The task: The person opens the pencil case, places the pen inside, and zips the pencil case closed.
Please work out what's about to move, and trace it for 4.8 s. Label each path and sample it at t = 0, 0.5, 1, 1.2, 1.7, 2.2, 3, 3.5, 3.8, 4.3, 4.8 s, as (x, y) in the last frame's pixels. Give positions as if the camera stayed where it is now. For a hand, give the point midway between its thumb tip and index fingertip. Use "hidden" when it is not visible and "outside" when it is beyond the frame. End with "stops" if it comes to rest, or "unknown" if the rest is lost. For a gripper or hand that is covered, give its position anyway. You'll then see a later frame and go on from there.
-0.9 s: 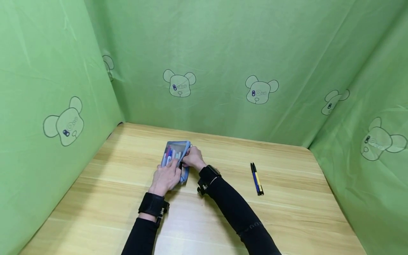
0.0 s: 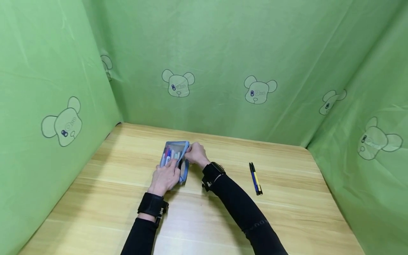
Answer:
right hand: (189, 157) (193, 145) (206, 127) (217, 124) (237, 128) (251, 138) (256, 164) (253, 167) stops

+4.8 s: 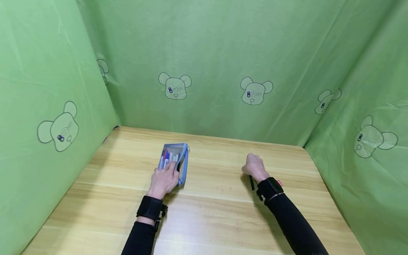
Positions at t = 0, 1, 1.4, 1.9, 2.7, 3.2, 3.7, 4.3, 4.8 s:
blue and black pen: (251, 176) (235, 154) (226, 150) (210, 151) (193, 160) (184, 164) (180, 164) hidden hidden
right hand: (249, 167) (235, 148) (227, 144) (212, 145) (198, 152) (191, 157) (184, 159) (182, 161) (182, 162)

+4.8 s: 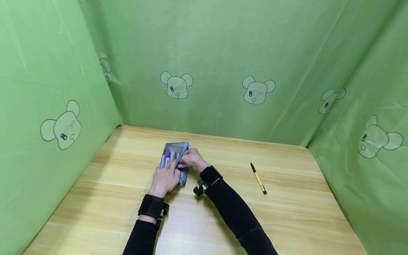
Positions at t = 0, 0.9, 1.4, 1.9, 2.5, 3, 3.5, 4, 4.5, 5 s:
yellow and black pen: (258, 178) (258, 178) (258, 178) (258, 178) (258, 178) (258, 178) (258, 178) (259, 178) (259, 178) (259, 165)
right hand: (183, 161) (191, 143) (201, 128) (225, 126) (250, 135) (259, 149) (258, 164) (260, 171) (260, 172) (259, 158)

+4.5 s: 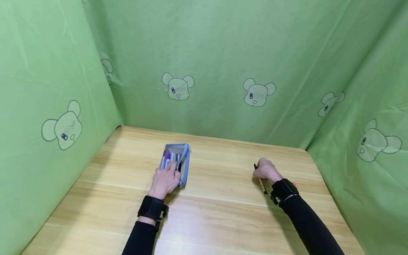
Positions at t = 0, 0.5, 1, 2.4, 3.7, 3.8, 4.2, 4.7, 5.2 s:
yellow and black pen: (260, 180) (260, 167) (252, 154) (199, 153) (184, 167) stops
right hand: (260, 174) (259, 160) (252, 146) (203, 145) (187, 161) (187, 162) (186, 163) (186, 164) (191, 158)

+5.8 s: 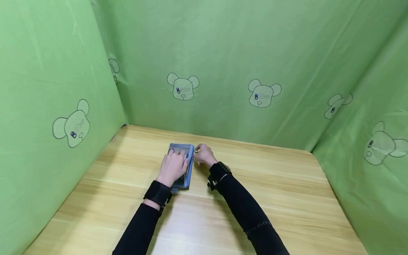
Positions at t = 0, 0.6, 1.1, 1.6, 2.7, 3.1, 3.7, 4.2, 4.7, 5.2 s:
left hand: (187, 157) (193, 152) stops
right hand: (197, 153) (198, 154) (199, 154) (202, 151) (198, 152) (198, 152) (197, 153) (196, 158) (196, 164) (195, 172)

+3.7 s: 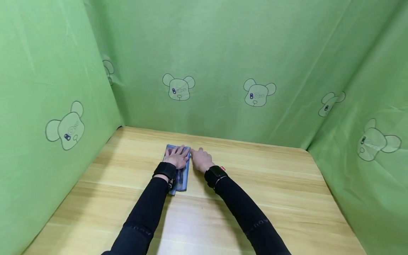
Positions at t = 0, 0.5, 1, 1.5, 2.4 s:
right hand: (193, 154) (193, 159) (193, 165) (192, 172) (192, 190)

